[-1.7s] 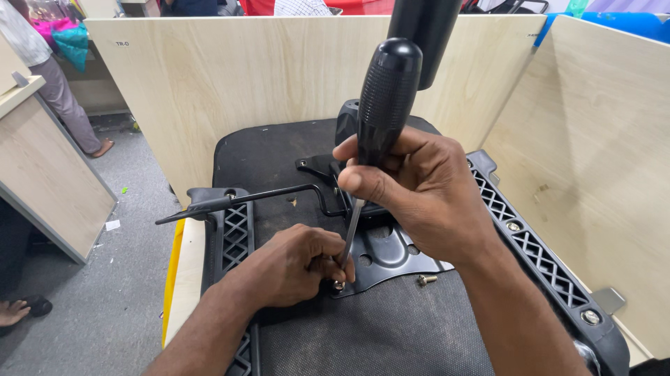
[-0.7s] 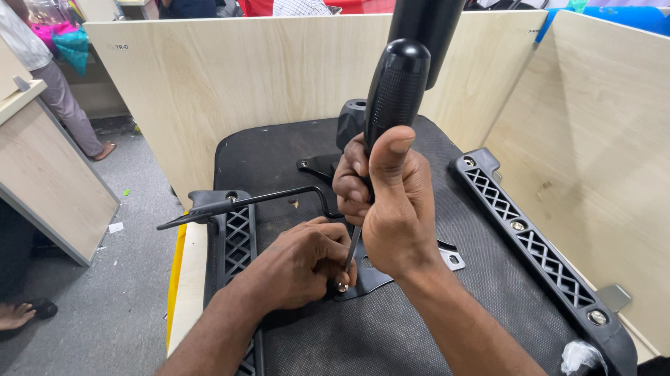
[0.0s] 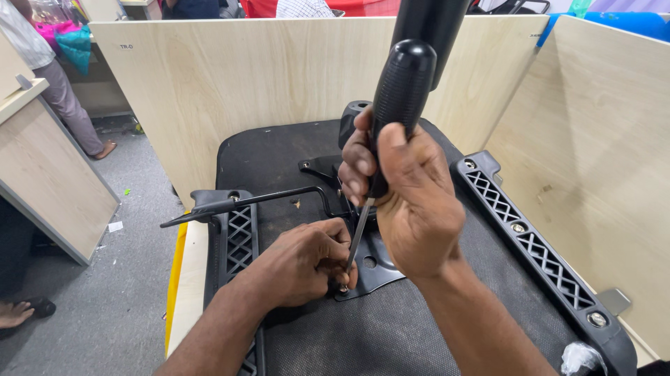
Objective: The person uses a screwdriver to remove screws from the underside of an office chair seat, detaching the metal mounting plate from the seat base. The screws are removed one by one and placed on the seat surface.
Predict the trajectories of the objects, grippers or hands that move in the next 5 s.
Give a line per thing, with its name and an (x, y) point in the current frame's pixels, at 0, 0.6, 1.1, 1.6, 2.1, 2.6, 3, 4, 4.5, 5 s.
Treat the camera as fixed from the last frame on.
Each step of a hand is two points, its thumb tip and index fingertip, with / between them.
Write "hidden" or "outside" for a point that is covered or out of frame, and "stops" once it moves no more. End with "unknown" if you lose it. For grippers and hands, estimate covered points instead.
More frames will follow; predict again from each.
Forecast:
black-handled screwdriver: (383, 146) (396, 147) (372, 155) (365, 149) (367, 144) (337, 145) (342, 157) (365, 157) (373, 153) (372, 155)
left hand: (327, 281)/(345, 282) (328, 283)/(347, 283) (334, 284)/(351, 286) (324, 282)/(342, 286) (335, 274)/(341, 285) (330, 285)/(331, 284) (329, 276)/(334, 282) (350, 297)/(331, 286) (356, 292)/(342, 280) (359, 300)/(336, 286)
right hand: (410, 124)/(357, 133) (462, 127)/(376, 163) (440, 123)/(360, 173) (403, 88)/(345, 105) (415, 105)/(348, 149) (333, 155)/(319, 135) (322, 199)/(338, 180) (335, 202)/(344, 163) (355, 188)/(341, 161) (354, 190)/(347, 189)

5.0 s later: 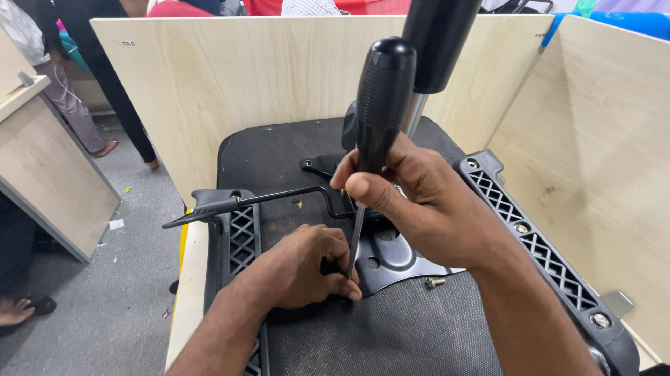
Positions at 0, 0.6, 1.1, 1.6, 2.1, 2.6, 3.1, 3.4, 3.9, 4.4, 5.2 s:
black-handled screwdriver: (373, 151) (368, 145) (384, 142) (370, 148) (383, 150) (377, 152) (376, 157) (376, 153) (383, 151) (378, 151) (372, 159)
left hand: (359, 298)/(336, 284) (359, 297)/(341, 290) (353, 297)/(352, 284) (354, 278)/(357, 273) (347, 272)/(354, 273) (356, 282)/(355, 277) (346, 272)/(358, 273) (348, 275)/(347, 276) (352, 279)/(355, 274) (353, 283)/(361, 280) (354, 301)/(356, 283)
right hand: (354, 188)/(347, 186) (362, 175)/(351, 142) (357, 175)/(360, 162) (360, 178)/(351, 148) (356, 179)/(356, 163) (360, 181)/(354, 152) (363, 187)/(359, 148) (364, 181)/(357, 143) (359, 184)/(360, 153) (354, 194)/(354, 149) (355, 210)/(350, 176)

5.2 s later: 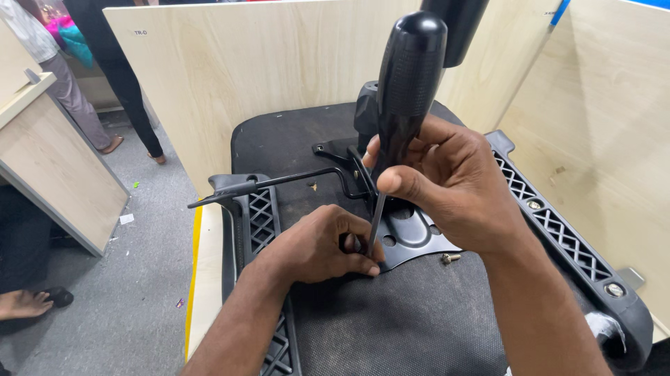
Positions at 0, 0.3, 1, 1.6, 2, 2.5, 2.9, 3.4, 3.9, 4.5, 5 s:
black-handled screwdriver: (397, 134) (407, 126) (433, 129) (406, 130) (411, 127) (402, 132) (413, 133) (406, 132) (429, 129) (404, 131) (398, 135)
right hand: (383, 184)/(374, 152) (388, 168)/(384, 145) (403, 152)/(388, 153) (393, 161)/(382, 115) (390, 167)/(380, 131) (391, 172)/(377, 125) (389, 178)/(388, 158) (405, 164)/(386, 128) (417, 163)/(377, 136) (388, 170)/(377, 130) (395, 172)/(388, 126)

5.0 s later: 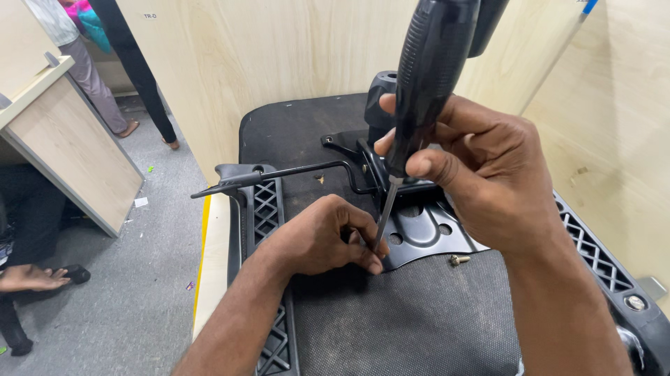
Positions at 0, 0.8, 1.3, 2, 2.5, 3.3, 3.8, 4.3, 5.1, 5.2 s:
black-handled screwdriver: (410, 123) (414, 123) (449, 119) (406, 120) (398, 121) (447, 114) (455, 108) (460, 103) (456, 105) (455, 105)
left hand: (382, 271)/(386, 255) (379, 270)/(383, 256) (379, 265)/(383, 250) (379, 277)/(379, 259) (374, 277)/(386, 259) (373, 274)/(391, 256) (376, 275)/(392, 247) (380, 273)/(386, 242) (370, 272)/(398, 233) (366, 269)/(398, 234)
right hand: (404, 163)/(400, 113) (406, 165)/(397, 116) (415, 157)/(391, 126) (401, 151)/(385, 141) (385, 163)/(380, 113) (425, 131)/(404, 127) (434, 122)/(414, 127) (439, 117)/(413, 117) (439, 117)/(411, 120) (438, 120)/(410, 122)

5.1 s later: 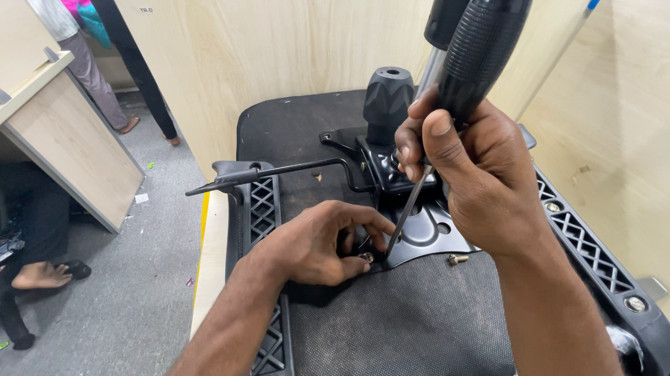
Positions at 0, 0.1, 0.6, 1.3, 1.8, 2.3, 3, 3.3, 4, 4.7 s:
black-handled screwdriver: (455, 104) (454, 104) (456, 106) (451, 105) (458, 91) (462, 90) (434, 106) (422, 115) (439, 111) (427, 111)
left hand: (367, 273)/(397, 234) (364, 269)/(396, 235) (379, 284)/(385, 249) (379, 282)/(367, 259) (381, 275)/(371, 255) (382, 280)/(379, 259) (374, 271)/(381, 260) (370, 267)/(380, 259) (367, 255)/(387, 248) (361, 251)/(384, 248)
right hand: (437, 117)/(410, 119) (437, 119)/(409, 122) (436, 119)/(409, 121) (430, 121)/(405, 124) (436, 108)/(408, 117) (438, 105)/(412, 113) (438, 95)/(404, 87) (385, 151)/(401, 116) (405, 140)/(422, 93) (391, 157)/(403, 111)

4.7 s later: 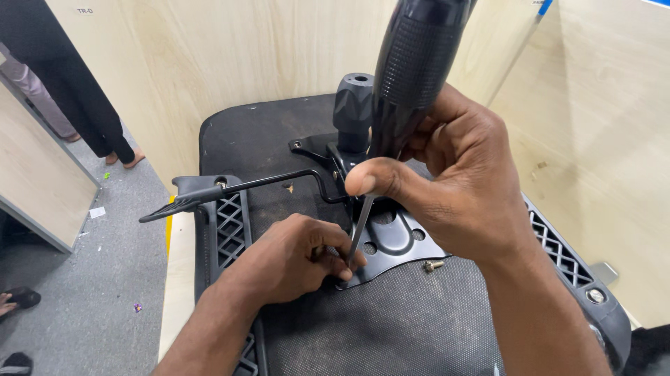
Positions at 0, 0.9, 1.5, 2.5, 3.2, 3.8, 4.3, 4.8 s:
black-handled screwdriver: (390, 131) (409, 124) (393, 126) (398, 121) (391, 125) (409, 119) (413, 112) (417, 113)
silver screw: (342, 283) (344, 274) (346, 271) (347, 266) (340, 266) stops
left hand: (334, 270)/(357, 265) (352, 295)/(362, 264) (357, 290)/(360, 266) (361, 279)/(361, 259) (354, 285)/(359, 264) (348, 280)/(363, 268) (330, 288)/(355, 275) (357, 290)/(354, 261)
right hand: (355, 181)/(366, 129) (379, 161)/(378, 135) (381, 155)/(374, 106) (389, 141)/(402, 73) (378, 142)/(384, 84) (384, 143)/(396, 67) (403, 125)/(406, 53) (406, 122)/(412, 58)

